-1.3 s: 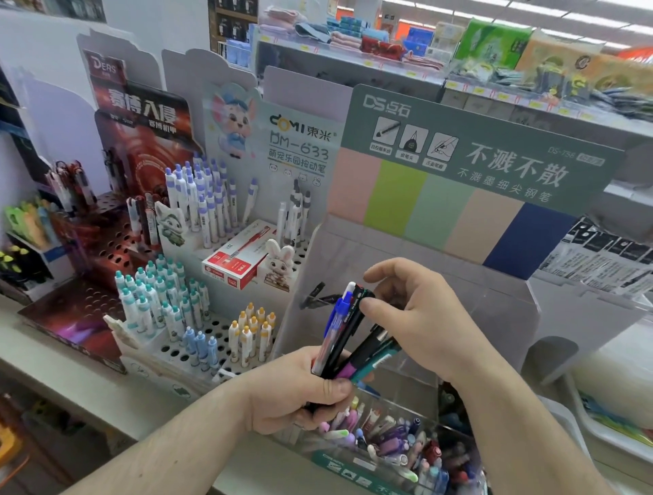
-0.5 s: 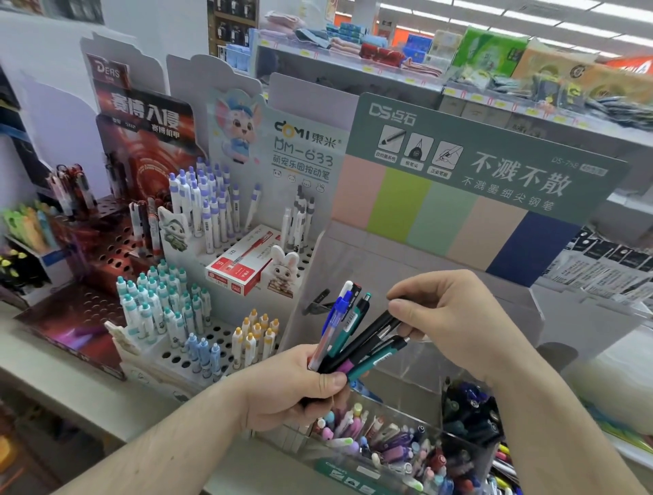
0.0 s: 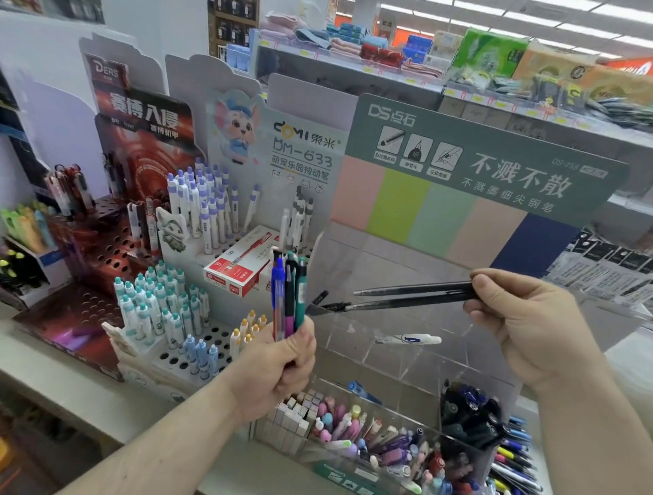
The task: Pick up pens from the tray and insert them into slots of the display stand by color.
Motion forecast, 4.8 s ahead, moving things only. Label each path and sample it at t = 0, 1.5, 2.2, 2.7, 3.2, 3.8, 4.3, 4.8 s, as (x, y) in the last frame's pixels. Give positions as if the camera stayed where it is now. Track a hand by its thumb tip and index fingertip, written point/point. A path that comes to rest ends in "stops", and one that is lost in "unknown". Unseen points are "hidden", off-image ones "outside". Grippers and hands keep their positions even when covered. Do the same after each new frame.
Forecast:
pair of black pens: (413, 295) (313, 308) hidden hidden hidden (325, 298) stops
pair of teal pens: (300, 294) (278, 281) (310, 303) (313, 318) (339, 297) (391, 221) (334, 251) (347, 247)
purple and black pen: (290, 304) (263, 287) (287, 310) (290, 313) (265, 283) (272, 271) (277, 271) (286, 286)
white pen with blue trim: hidden (242, 247) (274, 257) (300, 265) (249, 248) (254, 242) (262, 241) (275, 244)
clear pen with blue cap: (279, 296) (252, 282) (278, 299) (283, 301) (247, 273) (252, 262) (257, 262) (269, 272)
left hand: (320, 333)/(308, 353) (289, 310)/(302, 309) (308, 339)/(325, 343) (313, 332)/(333, 346) (297, 298)/(311, 297) (296, 275)/(313, 275) (295, 288)/(319, 288) (304, 302)/(326, 302)
right hand: (472, 280)/(464, 278) (330, 285)/(333, 298) (323, 262)/(313, 225) (315, 268)/(324, 269) (380, 261)/(367, 274) (414, 203)/(419, 205) (356, 224)/(362, 239) (360, 233)/(369, 243)

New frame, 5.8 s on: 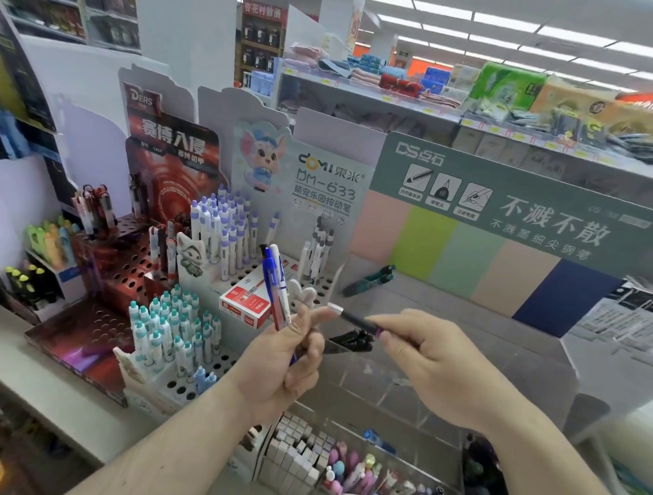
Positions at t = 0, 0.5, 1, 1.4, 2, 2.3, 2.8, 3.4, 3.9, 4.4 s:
purple and black pen: (373, 328) (402, 329) (425, 285) (409, 301) stops
white pen with blue trim: (282, 286) (306, 299) (317, 305) (322, 316) (383, 376) (430, 357) (431, 380) stops
red pen with black clip: hidden hidden hidden (309, 321) (370, 357) (359, 336) (373, 336) (414, 346) (428, 346) (387, 366)
clear pen with blue cap: (273, 294) (298, 305) (308, 311) (314, 323) (348, 355) (336, 343) (355, 350) (379, 372) (339, 348) (338, 361)
left hand: (306, 308)/(341, 318) (345, 341)/(358, 345) (349, 357)/(365, 362) (347, 376)/(363, 384) (377, 408)/(389, 416) (372, 386)/(394, 387) (378, 403)/(394, 407) (394, 426)/(405, 422) (342, 384)/(364, 386) (339, 393)/(359, 395)
right hand: (375, 328)/(351, 330) (427, 306)/(426, 298) (452, 272)/(452, 260) (426, 285)/(428, 276) (393, 337)/(379, 315) (482, 330)/(479, 320) (452, 367)/(442, 359) (408, 355)/(412, 338) (469, 340)/(471, 338) (409, 375)/(402, 356)

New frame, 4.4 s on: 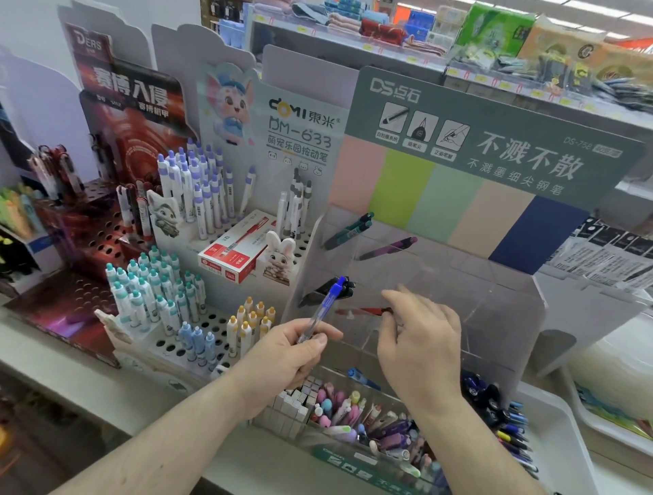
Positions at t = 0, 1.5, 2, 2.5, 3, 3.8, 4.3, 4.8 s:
clear pen with blue cap: (322, 310) (288, 345) stops
left hand: (322, 337)/(341, 337) (290, 349)/(292, 330) (452, 440)/(462, 420) outside outside outside outside outside
right hand: (389, 317)/(382, 299) (309, 357)/(301, 348) (494, 450)/(481, 442) outside outside outside outside outside

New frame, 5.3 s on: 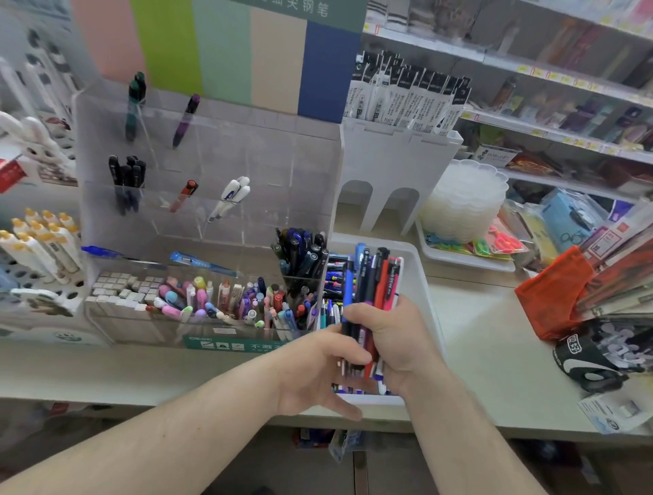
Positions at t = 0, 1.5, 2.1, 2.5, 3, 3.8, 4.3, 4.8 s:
bunch of assorted pens: (369, 301) (28, 225) (62, 220) (76, 220) (17, 182) (83, 198) (58, 201) (41, 203)
white pen with blue trim: (395, 286) (100, 230) (129, 201) (149, 210) (208, 241) (219, 187) (197, 183) (197, 183)
pair of pink and black pens: (390, 286) (82, 228) (122, 244) (136, 243) (86, 189) (139, 206) (119, 213) (97, 213)
red pen with black clip: (380, 296) (65, 231) (104, 241) (117, 243) (60, 195) (119, 208) (98, 212) (75, 213)
left hand: (370, 364)/(382, 344) (87, 311)/(78, 286) (119, 287)/(93, 269) (129, 272)/(101, 267) (118, 239)/(113, 236) (156, 258)/(131, 251) (127, 274)/(116, 261) (99, 292)/(107, 267)
right hand: (342, 314)/(349, 300) (47, 171)/(94, 161) (123, 195)/(111, 183) (160, 198)/(146, 181) (239, 226)/(240, 218) (234, 173)/(233, 167) (206, 165)/(199, 144) (17, 157)/(48, 131)

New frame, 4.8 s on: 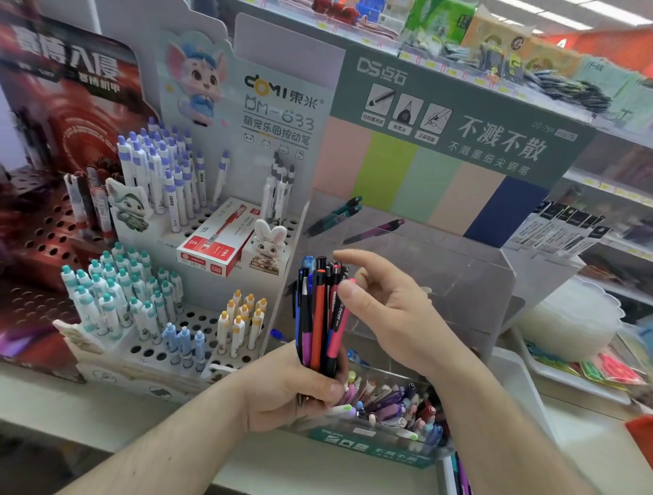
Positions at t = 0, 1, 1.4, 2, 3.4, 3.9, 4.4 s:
bunch of assorted pens: (314, 314) (327, 317) (334, 314) (313, 263) (334, 257) (330, 266) (335, 283)
pair of pink and black pens: (337, 322) (363, 333) (379, 318) (426, 285) (424, 231) (400, 246) (412, 238)
red pen with black clip: (318, 318) (338, 323) (349, 316) (324, 260) (346, 254) (341, 264) (350, 285)
left hand: (343, 403)/(341, 375) (358, 394)/(357, 377) (363, 391)/(362, 377) (366, 302)/(368, 286) (378, 307)/(368, 305) (371, 321)/(359, 316) (369, 346)/(357, 340)
right hand: (339, 288)/(328, 254) (368, 293)/(363, 303) (390, 272)/(388, 295) (479, 267)/(456, 267) (462, 205)/(456, 206) (426, 228)/(425, 230) (424, 231)/(422, 216)

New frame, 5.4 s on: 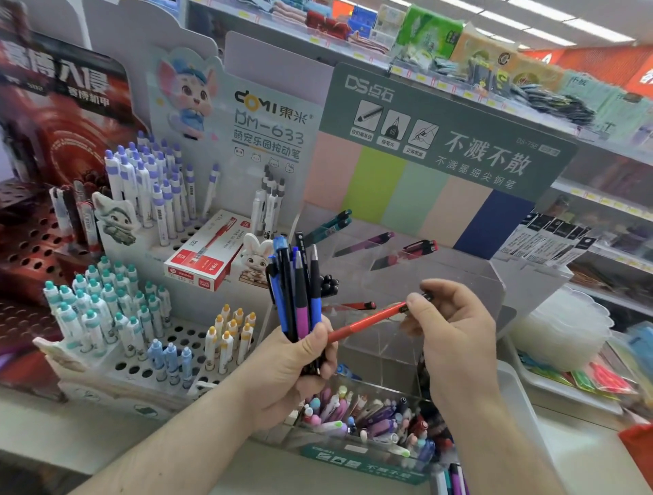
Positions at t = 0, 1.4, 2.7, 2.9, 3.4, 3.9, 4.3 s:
bunch of assorted pens: (296, 294) (312, 315) (325, 335) (328, 333) (323, 320) (303, 310) (267, 299)
red pen with black clip: (372, 319) (353, 304) stops
pair of black pens: hidden (317, 308) (331, 329) (337, 322) (349, 303) (383, 286) (386, 265)
left hand: (337, 329)/(335, 343) (338, 357)/(320, 369) (335, 375)/(321, 367) (335, 375)/(320, 368) (332, 356)/(315, 354) (318, 357)/(307, 356) (300, 344)/(284, 341)
right hand: (409, 293)/(416, 284) (365, 287)/(367, 273) (348, 311)/(344, 314) (354, 307)/(351, 309) (392, 266)/(379, 270) (417, 268)/(413, 269) (425, 258)/(419, 256)

